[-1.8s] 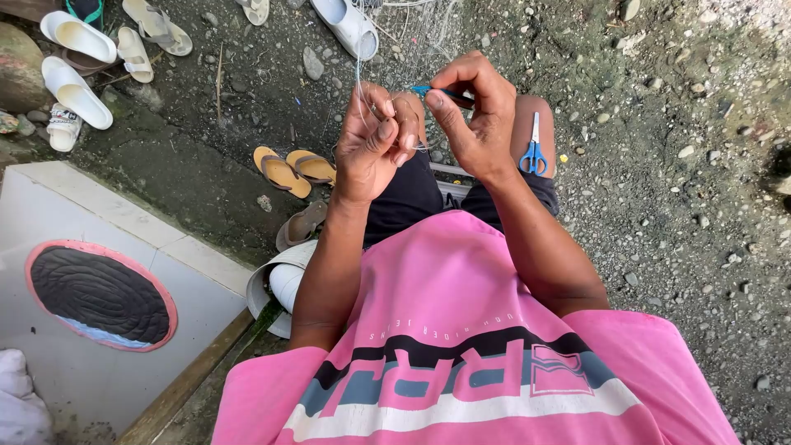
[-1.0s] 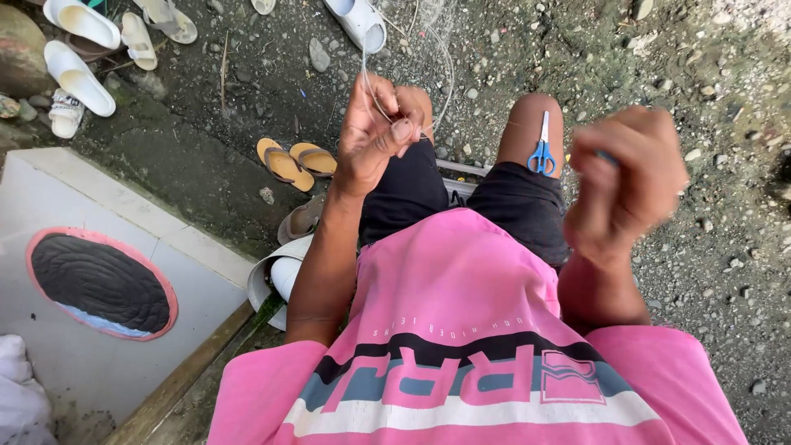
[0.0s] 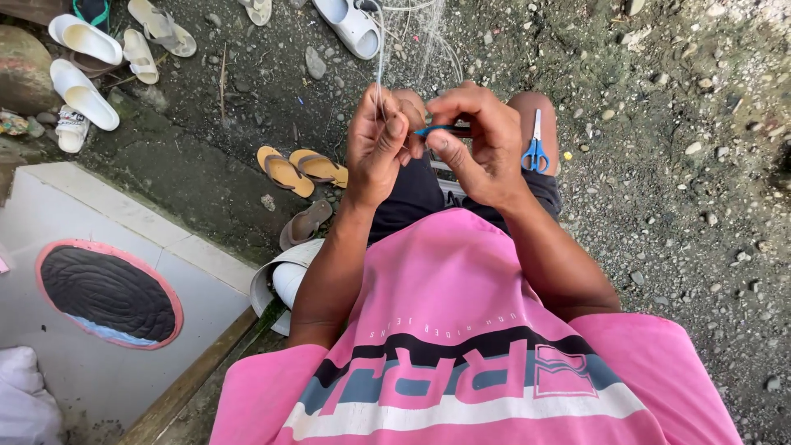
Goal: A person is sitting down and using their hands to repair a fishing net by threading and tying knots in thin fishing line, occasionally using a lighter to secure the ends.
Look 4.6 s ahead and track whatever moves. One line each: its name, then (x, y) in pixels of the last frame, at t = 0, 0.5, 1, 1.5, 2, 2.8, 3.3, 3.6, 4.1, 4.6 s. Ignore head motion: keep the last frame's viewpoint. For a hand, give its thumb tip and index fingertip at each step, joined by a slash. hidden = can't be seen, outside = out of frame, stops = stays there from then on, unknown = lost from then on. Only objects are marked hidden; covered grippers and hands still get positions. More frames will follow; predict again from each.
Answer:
blue netting needle: (445, 130) (480, 162) (465, 210) (499, 188) (470, 131) (460, 282) (483, 195) (464, 132) (472, 125) (474, 146)
clear fishing net with edge line: (383, 84) (368, 82) (369, 91) (370, 92) (379, 82) (382, 74) (380, 82) (380, 96) (388, 110) (391, 113)
left hand: (400, 118)/(396, 120) (394, 126)/(378, 122) (391, 136)/(380, 132) (399, 132)/(375, 134) (399, 115)/(388, 134) (403, 102)/(389, 124) (407, 111)/(378, 126) (395, 126)/(385, 118) (406, 134)/(385, 116) (405, 128)/(388, 115)
right hand: (431, 134)/(432, 108) (453, 156)/(462, 119) (431, 184)/(426, 176) (455, 196)/(447, 186) (477, 139)/(447, 113) (444, 295)/(435, 264) (445, 185)/(431, 176) (418, 149)/(421, 121) (437, 129)/(439, 133) (436, 137)/(442, 138)

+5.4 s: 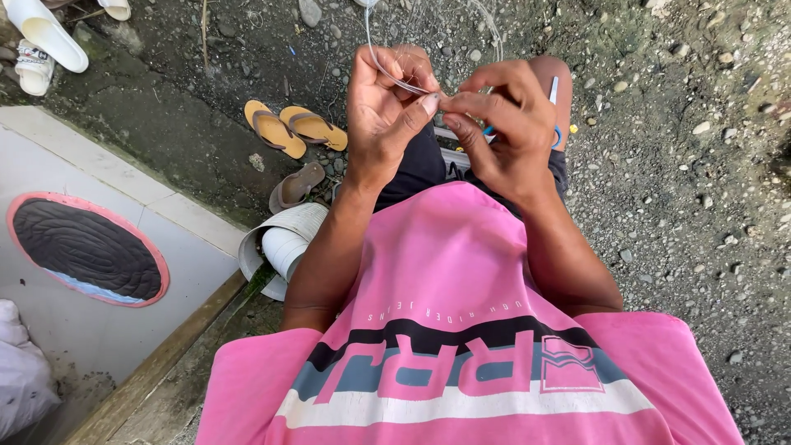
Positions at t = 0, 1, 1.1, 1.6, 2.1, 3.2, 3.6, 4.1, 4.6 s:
blue netting needle: (489, 130) (489, 96) (486, 96) (490, 119) (503, 103) (492, 75) (475, 83) (480, 82) (467, 89)
clear fishing net with edge line: (408, 82) (408, 84) (408, 84) (411, 85) (415, 81) (410, 72) (394, 72) (408, 69) (407, 72)
left hand: (432, 100)/(395, 81) (435, 106)/(405, 83) (436, 109)/(407, 80) (431, 104)/(404, 82) (443, 104)/(411, 79) (422, 92)/(403, 78) (418, 95)/(390, 73) (420, 83)/(418, 83) (414, 88)/(407, 83)
right hand: (447, 111)/(445, 102) (445, 105)/(440, 97) (434, 112)/(436, 99) (441, 115)/(448, 114) (447, 111)/(445, 90) (441, 88)/(451, 90) stops

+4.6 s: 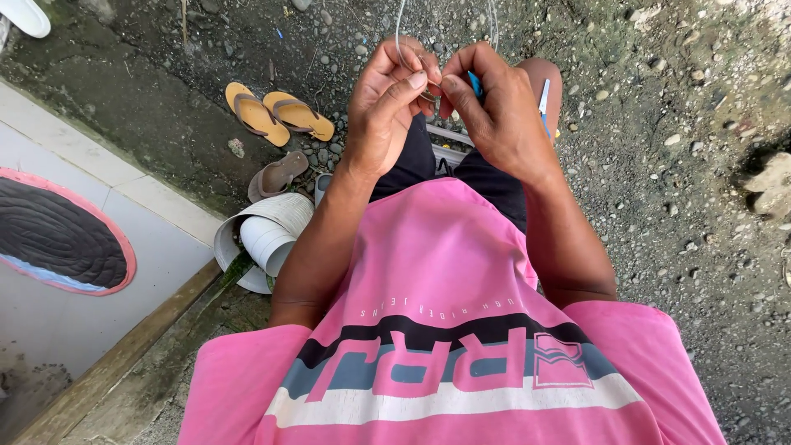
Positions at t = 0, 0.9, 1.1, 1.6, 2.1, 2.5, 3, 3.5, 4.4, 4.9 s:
blue netting needle: (475, 84) (467, 101) (447, 121) (475, 90) (466, 143) (523, 110) (542, 79) (555, 69) (519, 74) (464, 161)
clear fishing net with edge line: (415, 62) (405, 66) (407, 59) (411, 61) (410, 37) (400, 29) (386, 18) (392, 3) outside (407, 9)
left hand: (421, 79)/(414, 73) (421, 117)/(418, 107) (427, 119)/(422, 106) (429, 123)/(427, 111) (427, 100)/(417, 94) (416, 99)/(401, 93) (408, 90)/(382, 83) (386, 59)/(398, 73) (367, 30)/(384, 64) (437, 117)/(390, 101)
right hand: (444, 79)/(450, 87) (454, 96)/(471, 85) (442, 125)/(449, 83) (466, 86)/(473, 56) (505, 231)/(460, 220) (504, 113)/(511, 105) (501, 99)/(501, 94) (519, 86)/(514, 91) (484, 94)/(480, 94) (483, 164)/(433, 140)

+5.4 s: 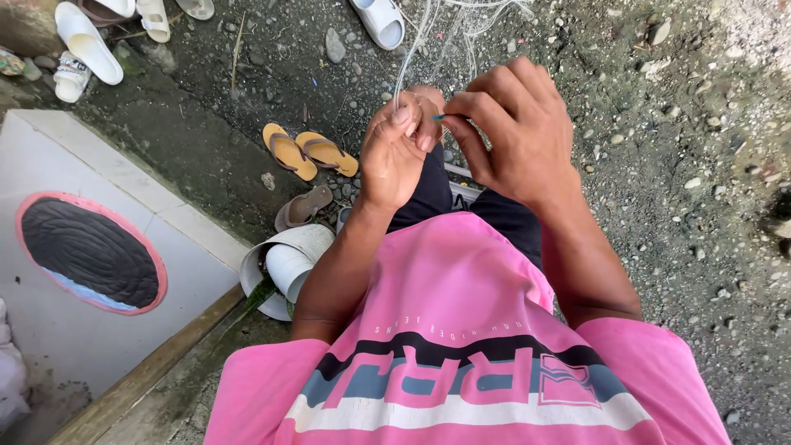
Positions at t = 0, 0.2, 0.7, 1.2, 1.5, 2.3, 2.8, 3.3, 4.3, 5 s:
blue netting needle: (445, 116) (445, 111) (498, 108) (544, 104) (547, 125) (510, 207) (523, 214) (483, 152) stops
clear fishing net with edge line: (418, 59) (420, 60) (430, 69) (443, 82) (450, 88) (462, 99) (456, 106) (443, 109) stops
left hand: (410, 114)/(409, 137) (415, 113)/(414, 133) (450, 135)/(429, 131) (455, 144)/(436, 134) (457, 146)/(439, 136) (464, 138)/(452, 154) (479, 178)/(444, 158) (470, 184)/(438, 154) stops
right hand: (445, 114)/(452, 110) (438, 109)/(447, 102) (505, 100)/(481, 102) (509, 121)/(519, 90) (517, 114)/(522, 120) (484, 207)/(475, 194) (543, 220)/(472, 214) (467, 148)/(473, 146) stops

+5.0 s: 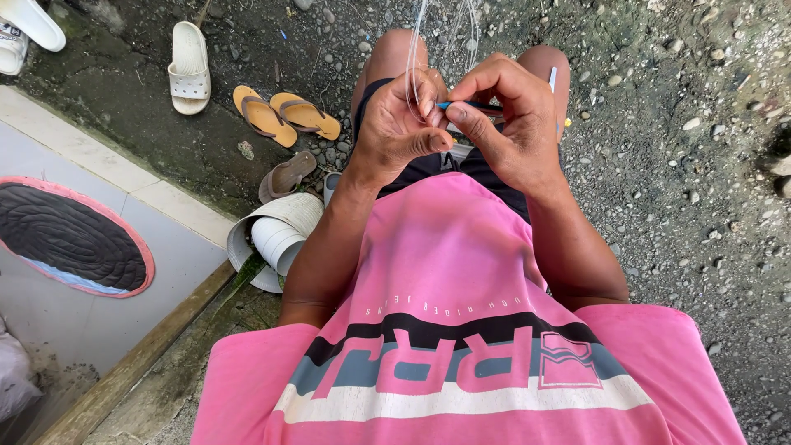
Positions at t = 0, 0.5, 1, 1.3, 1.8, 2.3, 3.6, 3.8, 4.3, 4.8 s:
blue netting needle: (470, 108) (470, 105) (469, 104) (468, 107) (461, 110) (695, 174) (528, 23) (519, 26) (494, 20) (490, 70)
clear fishing net with edge line: (420, 62) (420, 61) (423, 60) (421, 61) (432, 50) (438, 50) (439, 20) (414, 10) (379, 25) (386, 48)
left hand: (451, 141)/(421, 115) (452, 144)/(423, 116) (446, 138)/(424, 114) (421, 104)/(430, 113) (424, 107)/(431, 118) (441, 121)/(434, 117) (444, 51)/(432, 102) (415, 50)/(417, 94) (380, 56)/(407, 94) (384, 70)/(413, 98)
right hand: (450, 105)/(455, 102) (450, 102)/(457, 99) (447, 103)/(454, 100) (449, 108)/(455, 102) (459, 121)/(459, 97) (699, 200)/(608, 181) (514, 8)/(459, 16) (466, 25)/(460, 31) (464, 1)/(423, 12) (442, 68)/(440, 74)

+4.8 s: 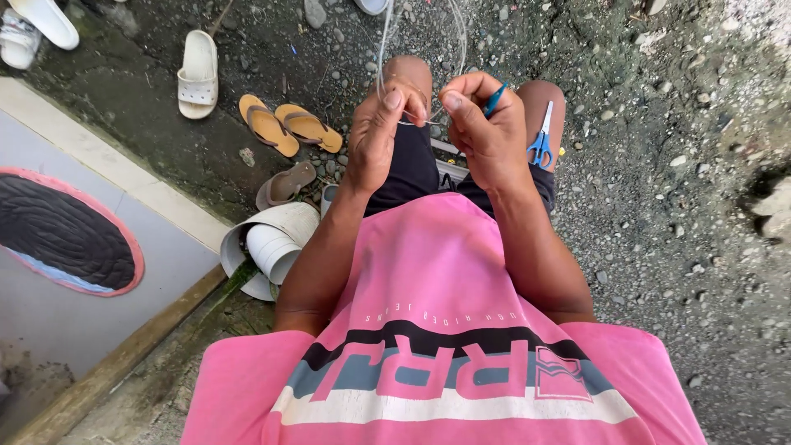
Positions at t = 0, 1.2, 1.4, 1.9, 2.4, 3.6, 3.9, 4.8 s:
blue netting needle: (493, 101) (447, 70) (454, 110) (473, 232) (491, 107) (497, 118) (497, 117) (504, 191)
clear fishing net with edge line: (398, 74) (394, 78) (392, 77) (397, 50) (406, 67) (420, 79) (417, 78) (410, 75)
left hand: (395, 95)/(420, 122) (394, 101)/(419, 126) (396, 101)/(421, 127) (407, 97)/(423, 114) (404, 101)/(412, 102) (427, 106)/(411, 93) (427, 106)/(408, 97) (432, 130)/(401, 110)
right hand: (448, 96)/(446, 101) (454, 76)/(462, 46) (456, 90)/(448, 66) (458, 284)/(461, 295) (454, 106)/(455, 84) (461, 114)/(465, 118) (464, 112)/(466, 119) (481, 208)/(492, 151)

